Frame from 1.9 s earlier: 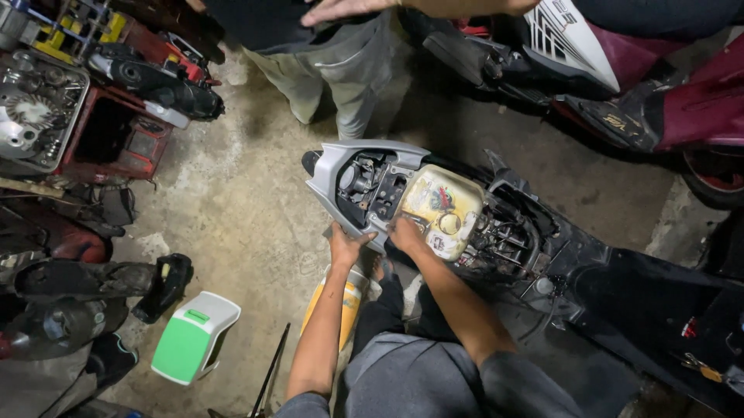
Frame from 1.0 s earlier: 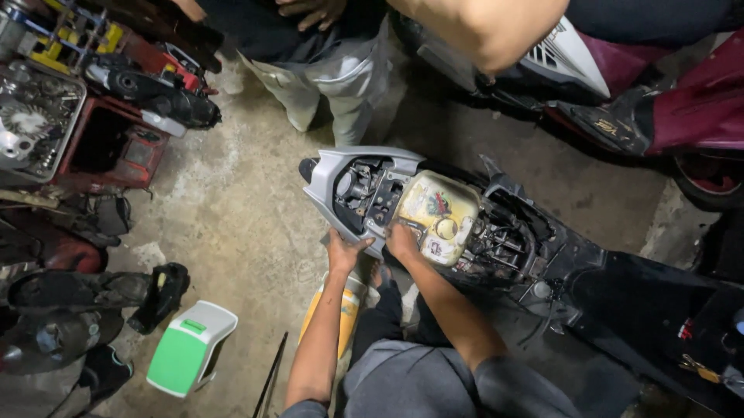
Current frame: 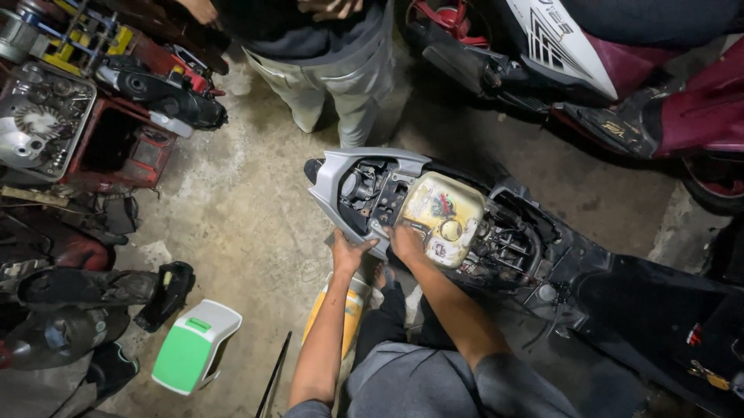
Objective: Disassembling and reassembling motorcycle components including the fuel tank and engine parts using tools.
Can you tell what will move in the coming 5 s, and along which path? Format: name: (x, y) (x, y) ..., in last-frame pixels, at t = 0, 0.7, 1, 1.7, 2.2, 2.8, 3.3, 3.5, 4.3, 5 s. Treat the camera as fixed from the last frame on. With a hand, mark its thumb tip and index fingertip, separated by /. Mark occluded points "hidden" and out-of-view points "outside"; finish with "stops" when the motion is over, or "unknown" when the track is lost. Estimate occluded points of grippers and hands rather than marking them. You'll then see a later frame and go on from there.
right hand: (383, 227)/(394, 237) (388, 231)/(395, 240) (387, 233)/(393, 235) (387, 234)/(395, 241) (389, 230)/(396, 233) (388, 233)/(395, 237) (391, 235)/(397, 242) (386, 233)/(395, 238) (388, 235)/(396, 237) (390, 242)/(395, 241)

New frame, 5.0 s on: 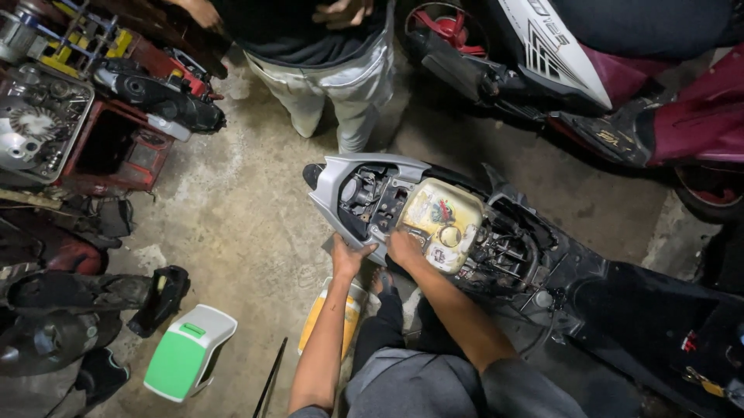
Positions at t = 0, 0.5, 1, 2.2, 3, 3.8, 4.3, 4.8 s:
right hand: (389, 247)/(394, 246) (391, 248)/(393, 245) (387, 237)/(395, 236) (384, 242)/(392, 240) (390, 245)/(395, 245) (424, 237)/(428, 235) (401, 189)/(401, 186) (404, 184)/(403, 183)

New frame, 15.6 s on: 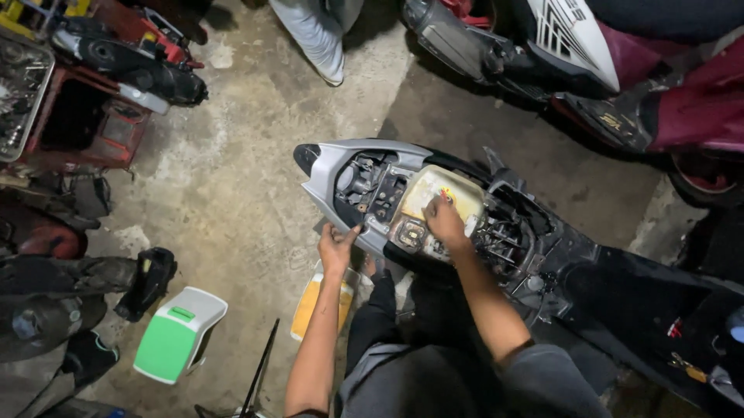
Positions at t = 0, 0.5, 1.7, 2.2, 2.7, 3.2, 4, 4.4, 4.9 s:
right hand: (423, 209)/(428, 213) (415, 227)/(416, 221) (415, 174)/(417, 172) (411, 175)/(414, 178) (405, 175)/(413, 184) (408, 176)/(414, 185) (414, 173)/(415, 177) (413, 176)/(416, 179) (412, 177)/(415, 185)

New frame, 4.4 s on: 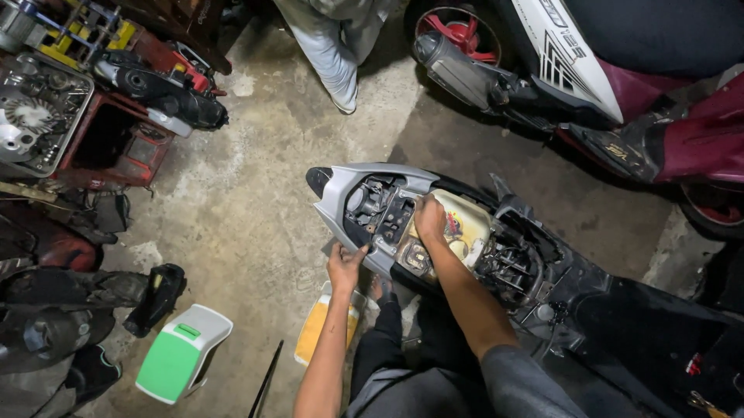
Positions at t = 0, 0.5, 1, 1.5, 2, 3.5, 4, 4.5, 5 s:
black T-handle socket wrench: (553, 325) (553, 325) (553, 325) (553, 325) (536, 298) (535, 266) (462, 239) (462, 224) (459, 218)
left hand: (367, 247)/(349, 244) (366, 247)/(348, 244) (357, 245)/(334, 241) (421, 264)/(407, 255) (542, 347)/(544, 342) (355, 243)/(335, 237) stops
right hand: (419, 199)/(422, 202) (418, 200)/(421, 207) (473, 248)/(471, 248) (531, 346)/(528, 347) (510, 325)/(508, 329) (575, 285)/(547, 279) (494, 259)/(496, 259) (491, 243)/(492, 238) (487, 234)/(486, 221)

